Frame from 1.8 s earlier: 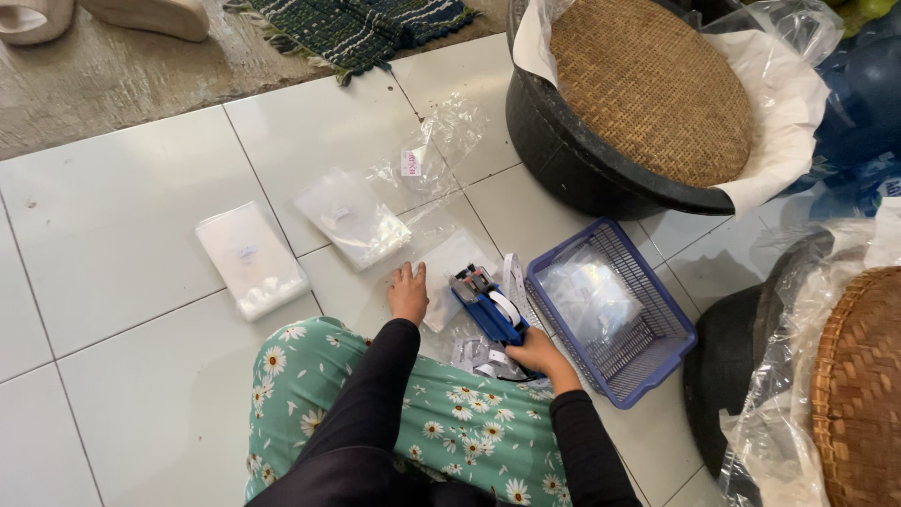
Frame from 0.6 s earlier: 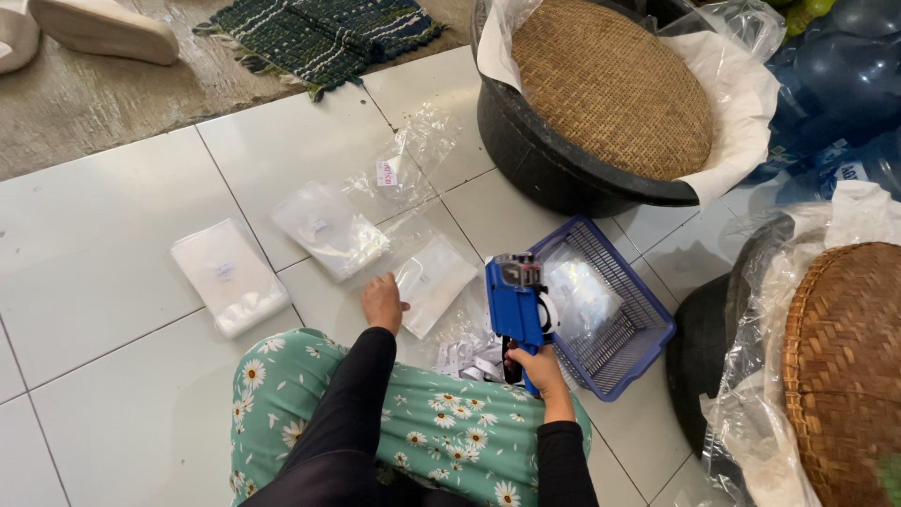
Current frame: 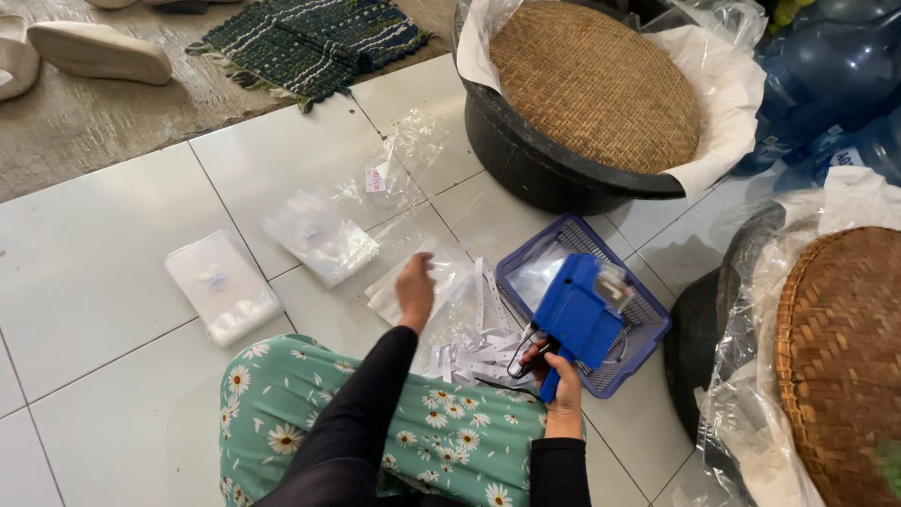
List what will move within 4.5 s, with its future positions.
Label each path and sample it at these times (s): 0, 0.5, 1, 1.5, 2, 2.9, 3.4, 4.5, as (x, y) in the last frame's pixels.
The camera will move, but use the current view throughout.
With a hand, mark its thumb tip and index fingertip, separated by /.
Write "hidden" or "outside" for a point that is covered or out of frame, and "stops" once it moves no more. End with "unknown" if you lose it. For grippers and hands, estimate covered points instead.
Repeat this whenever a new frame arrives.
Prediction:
blue price label gun: (580, 314) (574, 316) (462, 310) (446, 301) (473, 326) (595, 321) (536, 306) (471, 316)
clear plastic bag: (459, 276) (540, 278) (564, 293) (564, 293) (564, 293) hidden hidden hidden
clear plastic bag: hidden (416, 282) (416, 282) (416, 282) (416, 282) (534, 257) (576, 293) (576, 293)
left hand: (425, 264)/(429, 252) (523, 261)/(504, 241) (406, 301)/(384, 268) (408, 313)/(401, 278) (407, 310)/(390, 275) (490, 268)/(493, 275) (441, 297)/(432, 255) (401, 306)/(401, 268)
right hand: (549, 356)/(540, 343) (545, 359)/(536, 346) (474, 355)/(483, 351) (465, 341)/(472, 334) (489, 369)/(496, 363) (559, 356)/(552, 342) (520, 352)/(515, 343) (490, 358)/(494, 350)

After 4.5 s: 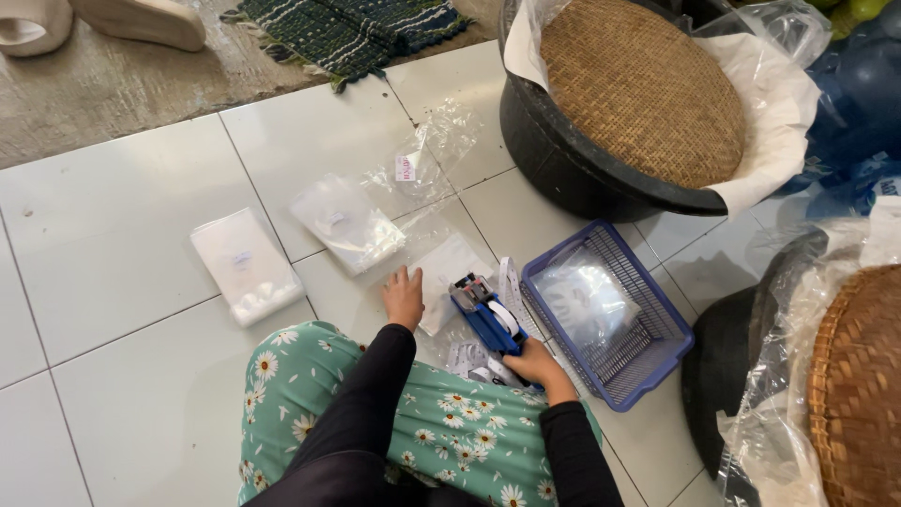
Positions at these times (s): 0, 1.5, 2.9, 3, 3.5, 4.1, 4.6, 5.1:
blue price label gun: (489, 314) (582, 321) (472, 294) (467, 292) (492, 319) (510, 314) (542, 314) (590, 325)
clear plastic bag: (445, 275) (449, 274) (590, 300) (590, 300) (590, 300) (590, 300) (590, 300) hidden
clear plastic bag: hidden hidden (441, 279) (441, 279) (441, 279) (441, 279) (447, 283) (460, 267)
left hand: (419, 298)/(423, 260) (419, 272)/(415, 259) (422, 309)/(428, 268) (423, 310)/(427, 268) (420, 287)/(433, 262) (424, 288)/(446, 267) (419, 302)/(398, 275) (408, 255)/(412, 255)
right hand: (504, 358)/(509, 350) (551, 364)/(545, 353) (485, 338)/(490, 330) (483, 336)/(488, 328) (508, 363)/(513, 356) (516, 362)/(519, 359) (522, 360)/(521, 351) (558, 363)/(548, 347)

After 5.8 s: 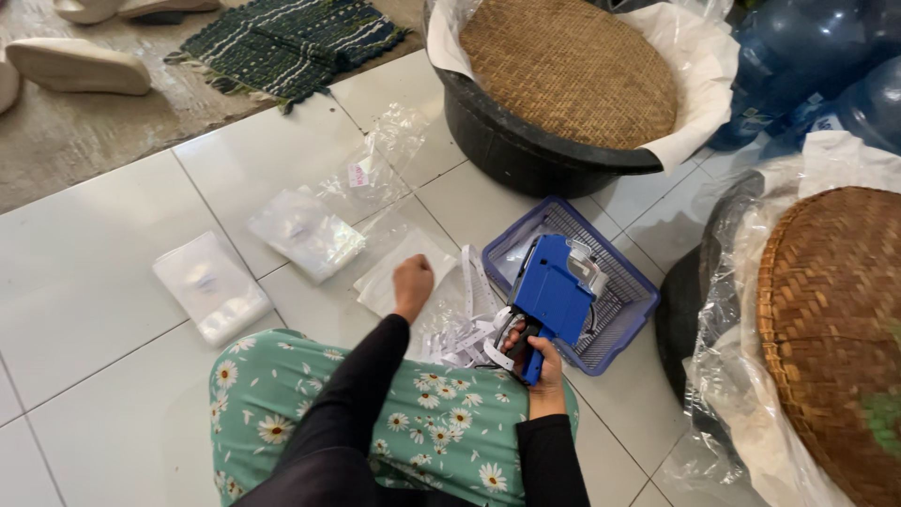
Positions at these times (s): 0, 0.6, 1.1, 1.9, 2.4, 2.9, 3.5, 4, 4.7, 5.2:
blue price label gun: (553, 294) (448, 297) (441, 293) (478, 303) (496, 294) (573, 309) (537, 299) (454, 300) (458, 303) (486, 298)
clear plastic bag: (397, 269) (397, 269) (397, 269) (397, 269) (405, 275) (504, 255) (561, 276) stops
left hand: (426, 262)/(430, 263) (391, 304)/(384, 271) (391, 308)/(388, 277) (396, 280)/(401, 263) (368, 286)/(363, 283) (451, 256)/(456, 257) (439, 283)/(429, 263) (392, 308)/(377, 280) (393, 308)/(380, 283) (400, 294)/(414, 274)
right hand: (532, 339)/(518, 326) (461, 339)/(471, 330) (464, 332)/(469, 323) (488, 350)/(493, 347) (492, 341)/(493, 336) (542, 354)/(530, 340) (518, 349)/(510, 336) (470, 343)/(476, 335) (483, 340)/(485, 328) (499, 344)/(501, 338)

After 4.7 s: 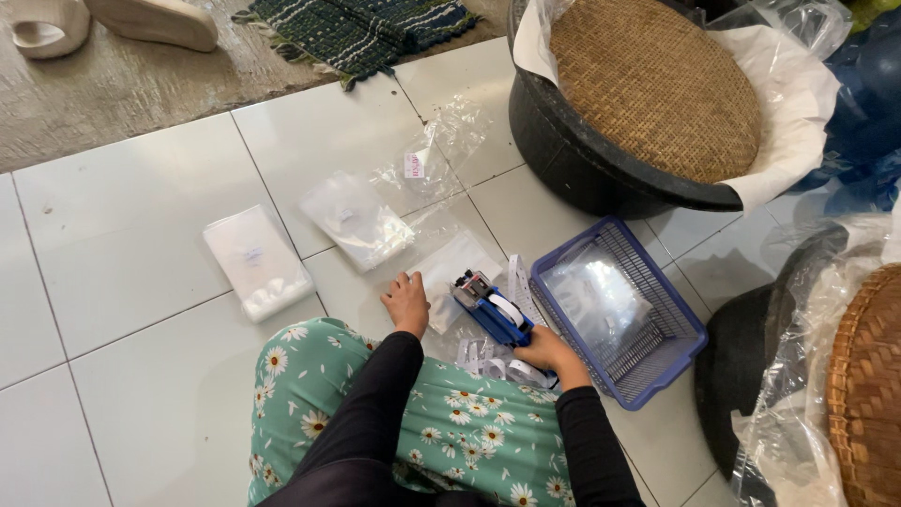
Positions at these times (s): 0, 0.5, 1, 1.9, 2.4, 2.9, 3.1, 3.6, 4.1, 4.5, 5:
blue price label gun: (493, 308) (523, 309) (545, 308) (561, 302) (572, 307) (574, 306) (576, 305) (645, 335) (658, 344) (652, 343) (621, 330)
clear plastic bag: (449, 273) (449, 273) (453, 279) (456, 280) (454, 278) (467, 267) (579, 302) (548, 232) (600, 292) (590, 283) (590, 283)
left hand: (427, 304)/(417, 277) (436, 291)/(452, 273) (429, 300)/(407, 275) (411, 283)/(403, 275) (396, 271)/(402, 269) (441, 263)/(445, 248) (484, 319)/(489, 300) (500, 271)/(504, 259) (564, 273)/(555, 268) (487, 264)/(497, 233) (502, 247)/(511, 239)
right hand: (514, 351)/(516, 338) (531, 358)/(532, 352) (529, 357)/(521, 347) (541, 349)/(531, 337) (549, 356)/(538, 341) (551, 353)/(541, 340) (552, 353)/(543, 341) (590, 347)/(594, 336) (596, 354)/(602, 343) (593, 354)/(598, 342) (567, 358)/(570, 342)

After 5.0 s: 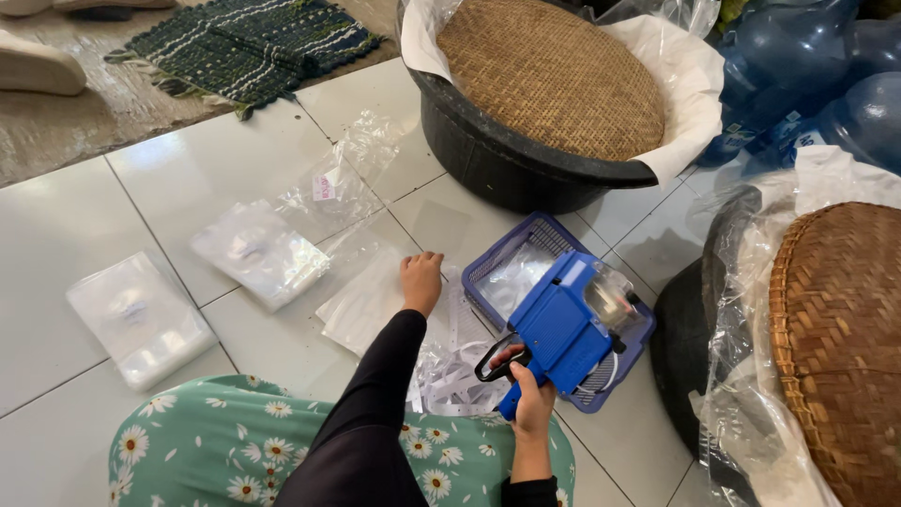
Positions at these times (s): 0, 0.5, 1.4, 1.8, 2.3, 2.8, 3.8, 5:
blue price label gun: (565, 327) (516, 318) (493, 324) (544, 327) (618, 349) (592, 335) (456, 303) (435, 317)
clear plastic bag: (372, 301) (387, 299) (388, 300) (402, 291) (542, 280) (525, 285) (543, 299) (543, 299)
left hand: (436, 262)/(444, 251) (376, 306)/(395, 295) (459, 295)/(475, 315) (410, 255)/(410, 240) (509, 269)/(512, 256) (496, 280)/(487, 256) (355, 291)/(346, 275) (357, 300)/(352, 298)
right hand: (515, 367)/(516, 349) (486, 375)/(479, 356) (475, 392)/(462, 374) (515, 395)/(498, 376) (582, 412)/(572, 397) (557, 395)/(541, 372) (451, 360)/(449, 347) (448, 369)/(450, 365)

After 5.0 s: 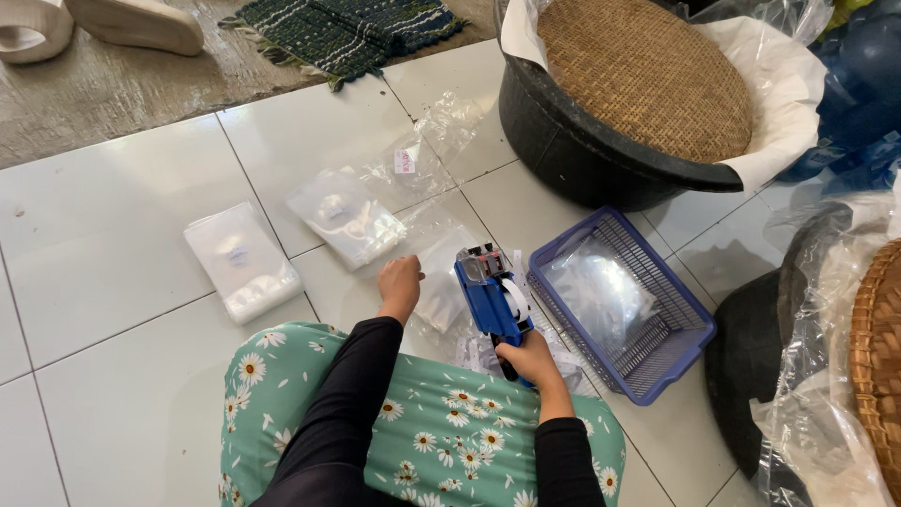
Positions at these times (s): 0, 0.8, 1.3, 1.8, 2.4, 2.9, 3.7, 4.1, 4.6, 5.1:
blue price label gun: (493, 297) (477, 298) (475, 309) (511, 302) (508, 303) (520, 297) (555, 286) (484, 287) (473, 294) (514, 301)
clear plastic bag: (442, 276) (443, 274) (442, 271) (448, 270) (446, 272) (454, 260) (606, 292) stops
left hand: (419, 272)/(415, 270) (420, 273)/(418, 274) (420, 271)/(418, 270) (447, 274)/(408, 262) (443, 276)/(415, 261) (419, 241)/(419, 239) (474, 264)/(467, 241) (426, 287)/(410, 265) (425, 287)/(409, 263) (418, 276)/(410, 267)
right hand: (501, 348)/(502, 344) (494, 351)/(502, 343) (496, 357)/(501, 353) (518, 355)/(517, 352) (515, 357)/(515, 356) (515, 352)/(514, 338) (541, 342)/(535, 329) (502, 339)/(507, 338) (494, 341)/(499, 338) (524, 352)/(525, 351)

